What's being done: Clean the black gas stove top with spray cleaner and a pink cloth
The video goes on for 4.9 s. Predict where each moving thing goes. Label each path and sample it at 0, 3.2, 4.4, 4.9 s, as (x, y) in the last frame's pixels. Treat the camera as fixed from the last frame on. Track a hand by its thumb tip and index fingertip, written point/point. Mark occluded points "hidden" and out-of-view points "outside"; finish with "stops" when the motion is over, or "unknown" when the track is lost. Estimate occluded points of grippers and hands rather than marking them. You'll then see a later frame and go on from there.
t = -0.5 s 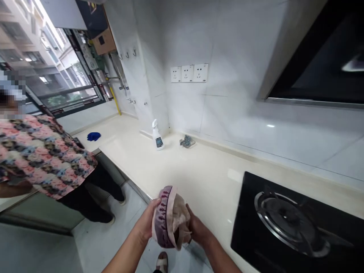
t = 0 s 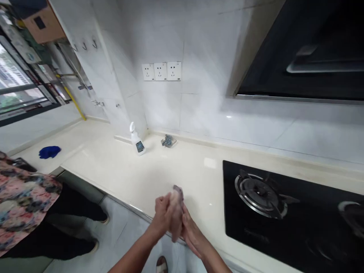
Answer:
pink cloth with purple print: (176, 210) (206, 171) (204, 228) (187, 184)
right hand: (184, 211)/(179, 201) (212, 170)/(211, 164) (198, 243)/(200, 222) (180, 183)/(184, 178)

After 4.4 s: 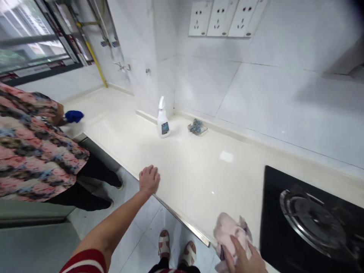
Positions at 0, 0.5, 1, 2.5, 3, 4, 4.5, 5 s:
pink cloth with purple print: (232, 237) (214, 181) (145, 176) outside (301, 269) (282, 264) outside outside
left hand: (157, 176)/(157, 170) (135, 237)/(137, 231) unknown
right hand: (221, 250)/(227, 228) (207, 179)/(211, 173) (137, 183)/(137, 172) outside/(256, 263) (343, 272)/(334, 260) (280, 267)/(278, 251) outside outside

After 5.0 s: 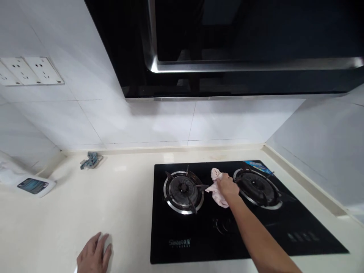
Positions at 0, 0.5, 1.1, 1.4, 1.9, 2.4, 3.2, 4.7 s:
pink cloth with purple print: (220, 190) (211, 172) (187, 166) (174, 165) (152, 170) (151, 197) (195, 227) (249, 259)
left hand: (107, 246)/(107, 235) (107, 248)/(108, 237) (109, 249)/(109, 238) (109, 249)/(109, 238) (108, 249)/(108, 238) (108, 247)/(108, 237) (108, 242)/(107, 234) (190, 262)/(195, 250)
right hand: (218, 178)/(223, 177) (204, 163)/(208, 161) (182, 163)/(181, 159) (176, 166)/(172, 161) (154, 171)/(151, 166) (143, 205)/(139, 201) (184, 240)/(186, 224) (249, 251)/(239, 235)

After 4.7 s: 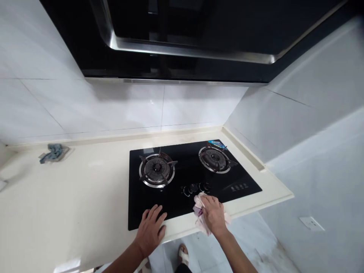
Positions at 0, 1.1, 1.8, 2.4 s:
pink cloth with purple print: (205, 212) (212, 215) (193, 156) (201, 170)
right hand: (205, 206)/(199, 197) (209, 210)/(205, 201) (194, 157)/(194, 150) (204, 175)/(203, 168)

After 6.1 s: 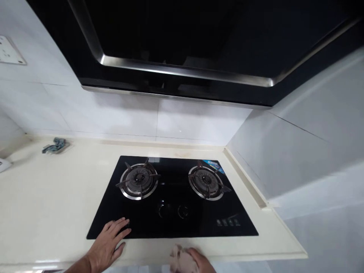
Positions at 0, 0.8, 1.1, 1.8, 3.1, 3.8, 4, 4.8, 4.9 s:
pink cloth with purple print: (183, 261) (168, 175) (180, 187) (233, 223) (210, 211) (242, 248) (240, 207) (215, 247) (237, 243)
left hand: (122, 239)/(130, 229) (120, 242)/(130, 232) (121, 239)/(130, 230) (122, 240)/(131, 230) (123, 238)/(131, 229) (122, 239)/(131, 229) (122, 239)/(130, 229) (131, 236)/(135, 225) (135, 236)/(138, 224)
right hand: (185, 272)/(182, 251) (168, 181)/(169, 172) (182, 193)/(182, 186) (234, 226)/(236, 217) (203, 208)/(206, 201) (235, 225)/(235, 220) (235, 194)/(241, 193) (214, 241)/(218, 233) (231, 233)/(238, 232)

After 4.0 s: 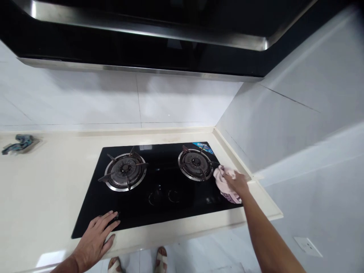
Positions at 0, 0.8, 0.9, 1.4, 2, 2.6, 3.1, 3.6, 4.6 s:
pink cloth with purple print: (227, 184) (204, 225) (224, 217) (129, 235) (116, 228) (166, 156) (148, 185) (122, 221) (90, 189)
left hand: (112, 233)/(120, 223) (120, 230)/(123, 219) (124, 230)/(126, 217) outside/(125, 234) (107, 231)/(115, 209) (119, 235)/(127, 223) (116, 229)/(123, 211) (113, 244)/(120, 213) (95, 192)/(94, 179)
right hand: (222, 173)/(228, 171) (203, 220)/(207, 211) (218, 210)/(225, 207) (121, 246)/(126, 225) (111, 230)/(121, 217) (162, 153)/(166, 147) (149, 197)/(143, 185) (114, 247)/(110, 220) (130, 236)/(132, 230)

